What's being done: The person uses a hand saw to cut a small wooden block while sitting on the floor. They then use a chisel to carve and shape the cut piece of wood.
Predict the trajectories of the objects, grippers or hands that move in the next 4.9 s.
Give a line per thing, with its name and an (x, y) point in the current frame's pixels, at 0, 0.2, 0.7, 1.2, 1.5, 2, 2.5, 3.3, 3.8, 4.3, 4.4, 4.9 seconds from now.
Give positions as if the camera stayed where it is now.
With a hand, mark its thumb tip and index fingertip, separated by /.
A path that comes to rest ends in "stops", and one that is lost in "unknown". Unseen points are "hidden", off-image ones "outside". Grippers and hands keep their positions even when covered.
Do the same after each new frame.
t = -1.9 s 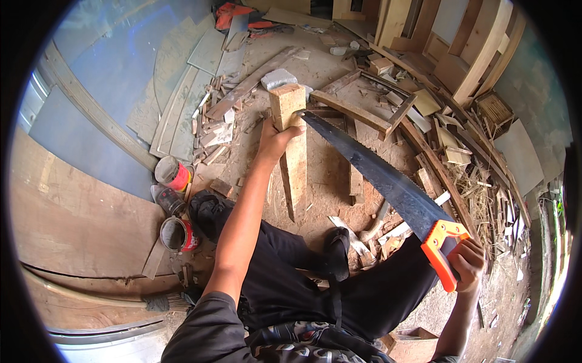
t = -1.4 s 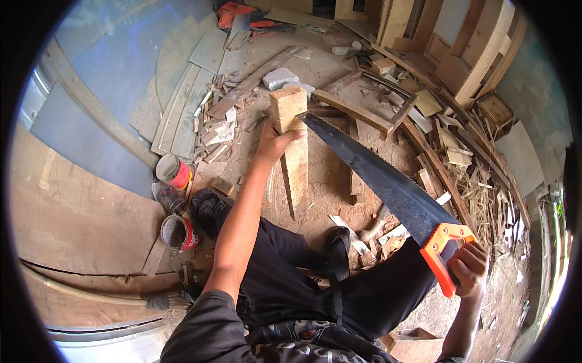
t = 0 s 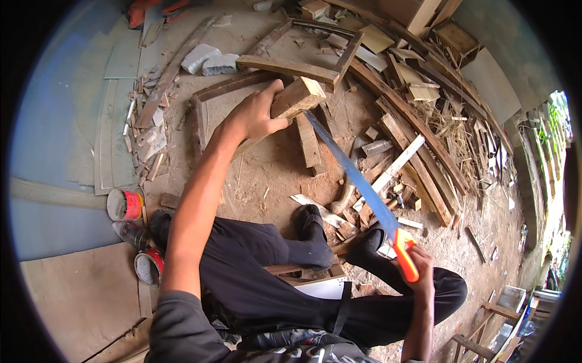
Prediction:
long wooden block: (271, 118) (280, 120) (244, 158) (261, 171) (260, 169) (267, 162) stops
hand saw with orange handle: (369, 195) (365, 199) (369, 216) (364, 219) (360, 216) (345, 184) (329, 149) (327, 158) (338, 186) (335, 190) (336, 189) (334, 175)
left hand: (284, 120)/(282, 92) (291, 129)/(288, 101) (306, 151)/(303, 156) (311, 163)/(296, 159) (312, 157)/(292, 157) (307, 140)/(293, 146) (303, 135)/(292, 138) (303, 139)/(293, 149) stops
right hand: (392, 262)/(400, 257) (386, 257)/(394, 253) (402, 260)/(402, 265) (386, 257)/(388, 260) (383, 253)/(381, 265) (355, 226)/(355, 230) (336, 180)/(338, 189) (330, 191)/(335, 201) (349, 230)/(355, 234) (343, 227)/(345, 227) (343, 229)/(345, 229) (339, 207)/(343, 214)

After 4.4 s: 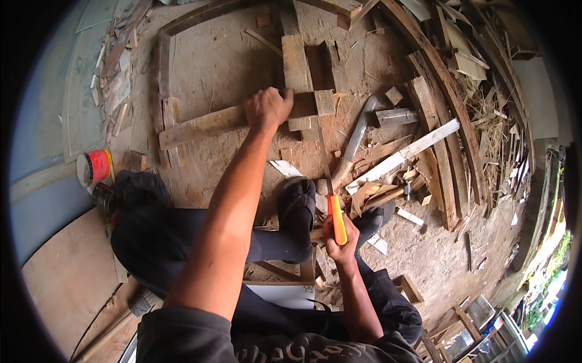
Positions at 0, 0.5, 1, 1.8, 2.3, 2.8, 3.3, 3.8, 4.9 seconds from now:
hand saw with orange handle: (326, 168) (326, 152) (328, 161) (325, 155) (328, 158) (328, 170) (332, 186) (337, 199) (320, 93)
right hand: (325, 226)/(328, 225) (324, 201)/(327, 210) (326, 215)/(328, 218) (322, 210)/(325, 204) (323, 212)/(325, 205) (322, 222)/(328, 215) (327, 236)/(328, 230) (334, 247)/(333, 238) (318, 152)/(320, 160)

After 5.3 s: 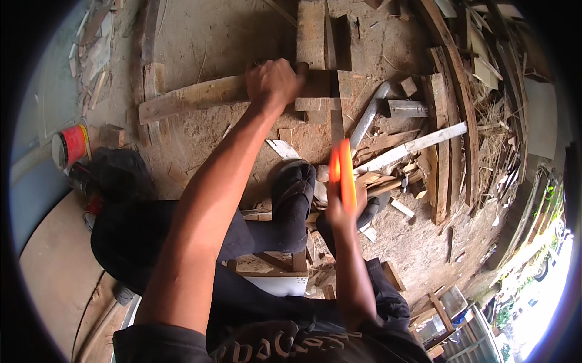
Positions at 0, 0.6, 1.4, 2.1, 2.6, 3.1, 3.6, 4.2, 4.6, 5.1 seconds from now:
hand saw with orange handle: (336, 120) (324, 66) (317, 96) (305, 149) (312, 179) (310, 204) (314, 188) (318, 107) (334, 147) (346, 98)
left hand: (305, 65)/(285, 77) (290, 61)/(272, 69) (284, 56)/(265, 65) (288, 59)/(261, 78) (278, 57)/(259, 72) (281, 63)/(265, 79) (279, 63)/(265, 80) (285, 59)/(274, 74) (289, 61)/(281, 76) (302, 60)/(295, 76)
right hand: (329, 183)/(330, 182) (306, 151)/(315, 138) (306, 180)/(311, 166) (301, 229)/(307, 218) (307, 249)/(312, 239) (303, 265)/(310, 249) (311, 254)/(311, 242) (303, 193)/(309, 184) (328, 206)/(328, 202) (341, 175)/(335, 177)

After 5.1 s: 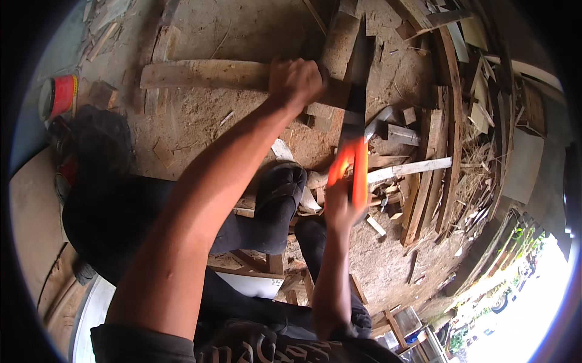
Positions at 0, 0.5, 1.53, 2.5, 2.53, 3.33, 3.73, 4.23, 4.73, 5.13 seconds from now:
long wooden block: (256, 77) (261, 76) (258, 72) (243, 84) (242, 85) hidden (71, 343) hidden hidden hidden
hand saw with orange handle: (356, 113) (362, 89) (342, 115) (395, 214) (394, 213) (356, 129) (354, 138) outside outside outside
left hand: (324, 66)/(311, 80) (318, 70)/(309, 80) (316, 61)/(301, 75) (313, 89)/(310, 58) (313, 90)/(310, 60) unknown
right hand: (336, 184)/(329, 186) (339, 154)/(334, 158) (316, 172)/(316, 177) (364, 255)/(356, 262) (358, 257)/(351, 263) (319, 152)/(323, 156) (323, 159)/(328, 160) outside outside outside

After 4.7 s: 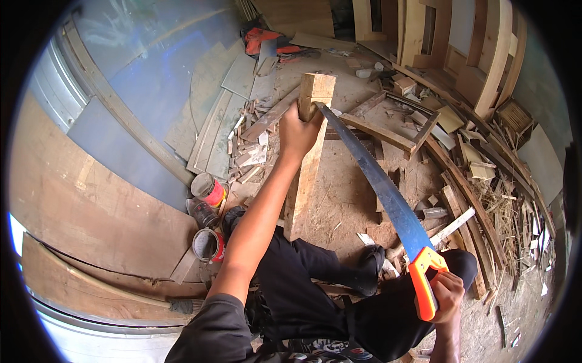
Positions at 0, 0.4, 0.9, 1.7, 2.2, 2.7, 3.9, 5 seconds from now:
long wooden block: (307, 159) (308, 163) (308, 158) (315, 155) (309, 161) (303, 128) (323, 145) (310, 162)
hand saw with orange handle: (395, 207) (396, 212) (407, 220) (402, 222) (403, 230) (409, 213) (408, 215) (453, 227)
left hand: (324, 108)/(312, 108) (326, 117)/(314, 113) (331, 129)/(317, 121) (340, 133)/(328, 125) (356, 139)/(341, 132) (328, 91)/(323, 84) (337, 111)/(333, 110) (279, 113)/(305, 119)
right hand: (418, 292)/(430, 292) (417, 296)/(429, 297) (432, 298)/(447, 296) (421, 302)/(433, 302) (410, 294)/(417, 300) (416, 302)/(425, 305) (425, 305)/(434, 315) (458, 269)/(457, 274)

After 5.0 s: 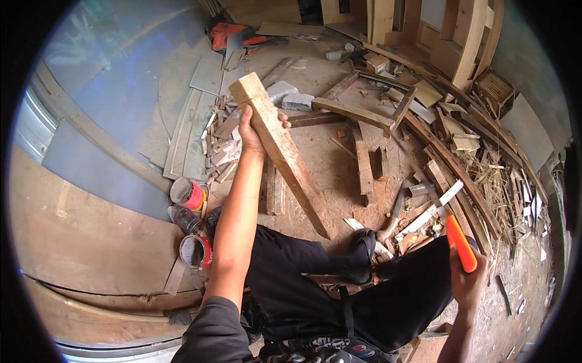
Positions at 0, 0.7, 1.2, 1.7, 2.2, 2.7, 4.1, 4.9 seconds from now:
long wooden block: (283, 152) (317, 155) (324, 178) (324, 187) (320, 183) (322, 148) (324, 175) (331, 176)
hand saw with orange handle: (446, 207) (434, 216) (439, 227) (422, 196) (417, 201) stops
machete with wooden handle: (396, 211) (396, 211) (396, 211) (396, 211) (395, 210) (407, 179) (338, 137) (342, 154)
left hand: (243, 105)/(273, 108) (344, 111)/(349, 129) (371, 179)/(360, 174) (363, 189)/(349, 179) (349, 183)/(344, 163) (346, 158)/(321, 126) (336, 181)/(320, 160) (340, 186)/(328, 165)
right hand: (455, 251)/(454, 256) (433, 250)/(436, 259) (437, 266)/(436, 275) (412, 230)/(415, 228) (387, 224)/(395, 221) (392, 193)/(402, 193) (341, 193)/(347, 178) (343, 202)/(349, 189)

